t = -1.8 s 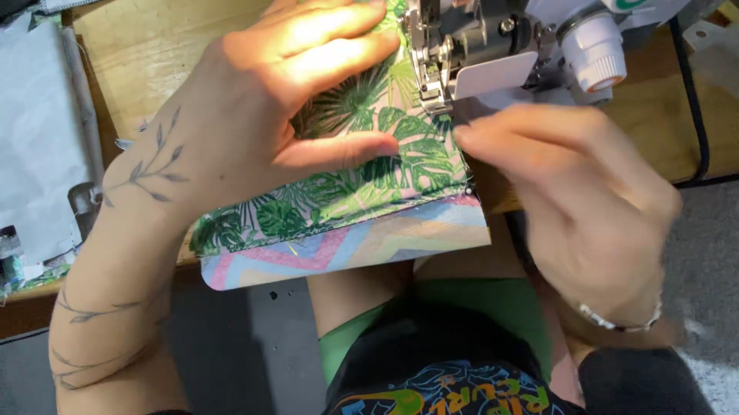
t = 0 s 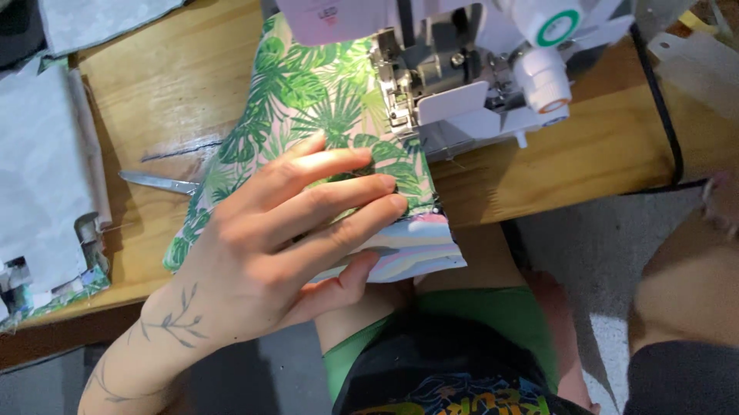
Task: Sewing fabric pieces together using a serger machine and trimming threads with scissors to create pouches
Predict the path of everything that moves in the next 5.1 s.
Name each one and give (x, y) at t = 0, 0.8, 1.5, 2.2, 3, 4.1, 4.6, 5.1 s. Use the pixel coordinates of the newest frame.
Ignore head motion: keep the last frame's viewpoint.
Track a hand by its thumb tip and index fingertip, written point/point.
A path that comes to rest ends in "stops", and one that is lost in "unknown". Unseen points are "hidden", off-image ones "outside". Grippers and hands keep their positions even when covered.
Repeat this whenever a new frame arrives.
leaf-print and chevron fabric piece: (323, 190) (346, 243) (348, 242) (336, 212) (334, 192) (298, 172) stops
left hand: (375, 247)/(396, 208) (397, 217)/(356, 66) (399, 222)/(357, 61) (387, 171)/(361, 41) (382, 156)/(373, 26) (392, 225)/(397, 183) (396, 228)/(405, 170) (403, 252)/(405, 178)

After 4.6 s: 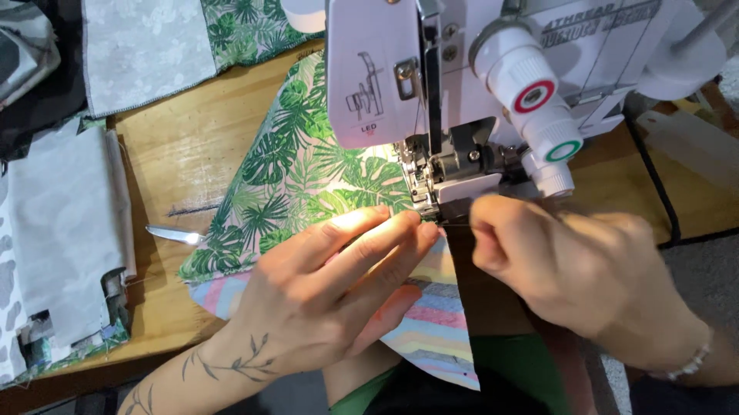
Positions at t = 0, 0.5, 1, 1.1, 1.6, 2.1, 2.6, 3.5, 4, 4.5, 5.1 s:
leaf-print and chevron fabric piece: (329, 231) (329, 234) (331, 231) (332, 236) (367, 232) (365, 235) (329, 243) (323, 244) (323, 245) (327, 239) (353, 248)
left hand: (421, 287)/(429, 234) (429, 310)/(429, 242) (450, 333)/(430, 237) (416, 275)/(421, 249) (364, 243)/(353, 245) (438, 301)/(419, 263) (456, 341)/(420, 263) (445, 313)/(421, 229) (442, 325)/(421, 231) (433, 338)/(414, 238) (403, 229)/(392, 158)
right hand: (496, 219)/(499, 234) outside (728, 112)/(724, 111) (688, 102)/(671, 104) (466, 273)/(441, 222) (483, 306)/(436, 232) (459, 254)/(423, 234) (464, 245)/(435, 231) (442, 304)/(433, 303) (459, 269)/(431, 251) (442, 287)/(420, 266)

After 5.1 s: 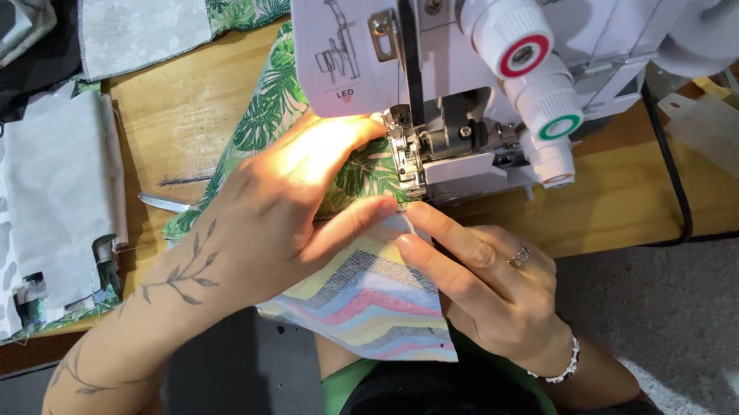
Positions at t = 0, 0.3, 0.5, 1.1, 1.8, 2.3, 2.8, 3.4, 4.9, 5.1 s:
leaf-print and chevron fabric piece: (335, 219) (318, 203) (316, 202) (317, 201) (325, 210) (320, 212) (314, 212) (313, 199) (299, 188) (301, 182)
left hand: (387, 202)/(381, 126) (397, 230)/(394, 215) (397, 233)/(405, 202) (419, 262)/(410, 203) (408, 258)/(404, 202) (403, 261)/(399, 199) (399, 268)/(399, 204) (403, 260)/(393, 187) (422, 285)/(382, 178) (422, 280)/(383, 170)
right hand: (426, 265)/(405, 242) (430, 256)/(407, 240) (427, 262)/(416, 237) (446, 271)/(438, 264) (424, 396)/(427, 382) (421, 403)/(447, 400) (415, 388)/(413, 368) (415, 381)/(413, 361) (428, 364)/(444, 358) (430, 359)/(441, 354)

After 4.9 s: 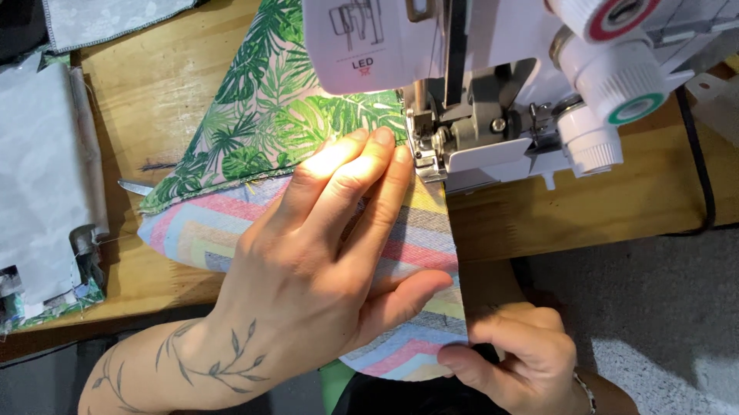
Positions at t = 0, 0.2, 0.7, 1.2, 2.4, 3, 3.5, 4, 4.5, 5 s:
leaf-print and chevron fabric piece: (306, 167) (309, 161) (313, 146) (322, 135) (305, 149) (309, 159) (338, 153) (315, 153) (309, 146) (311, 134)
red-headed sewing pin: hidden hidden (456, 329) (456, 329) (446, 261) hidden hidden hidden hidden hidden
left hand: (451, 278)/(406, 155) (451, 272)/(406, 147) (417, 295)/(408, 216) (408, 273)/(411, 201) (406, 310)/(441, 270) (401, 349)/(443, 276) (408, 356)/(443, 314) (424, 338)/(432, 318) (399, 353)/(426, 319) (401, 356)/(432, 325)
right hand: (445, 358)/(459, 350) (446, 353)/(456, 347) (449, 355)/(448, 345) (451, 354)/(439, 350) (453, 262)/(464, 272) (534, 291)/(537, 328) unknown

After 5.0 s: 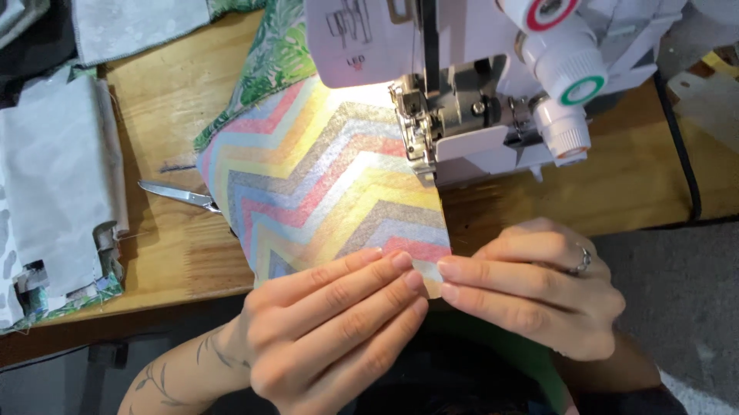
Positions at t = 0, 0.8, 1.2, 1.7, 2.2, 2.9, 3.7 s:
leaf-print and chevron fabric piece: (312, 133) (292, 110) (286, 96) (275, 84) (265, 60) (259, 39) (266, 98)
left hand: (393, 326)/(422, 302) (407, 277)/(414, 270) (398, 323)/(404, 237) (386, 296)/(394, 191) (383, 266)/(388, 162) (368, 225)/(375, 116) (292, 111)/(354, 84)
right hand: (464, 292)/(448, 281) (468, 306)/(489, 295) (480, 293)/(496, 285) (481, 289)/(494, 280) (477, 289)/(493, 283) (458, 294)/(472, 290) (290, 325)/(276, 242)

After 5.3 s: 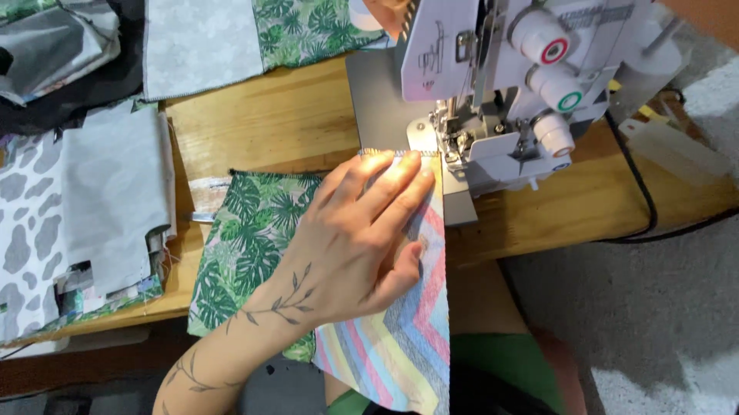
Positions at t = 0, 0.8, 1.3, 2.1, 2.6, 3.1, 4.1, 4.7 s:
leaf-print and chevron fabric piece: (323, 271) (341, 228) (336, 231) (351, 241) (375, 235) (384, 230) (377, 186) (388, 169)
left hand: (420, 246)/(429, 174) (460, 261)/(469, 189) (458, 249)/(463, 179) (458, 259)/(464, 193) (448, 241)/(448, 166) (439, 213)/(444, 142) (466, 269)/(468, 209) (435, 259)/(458, 224)

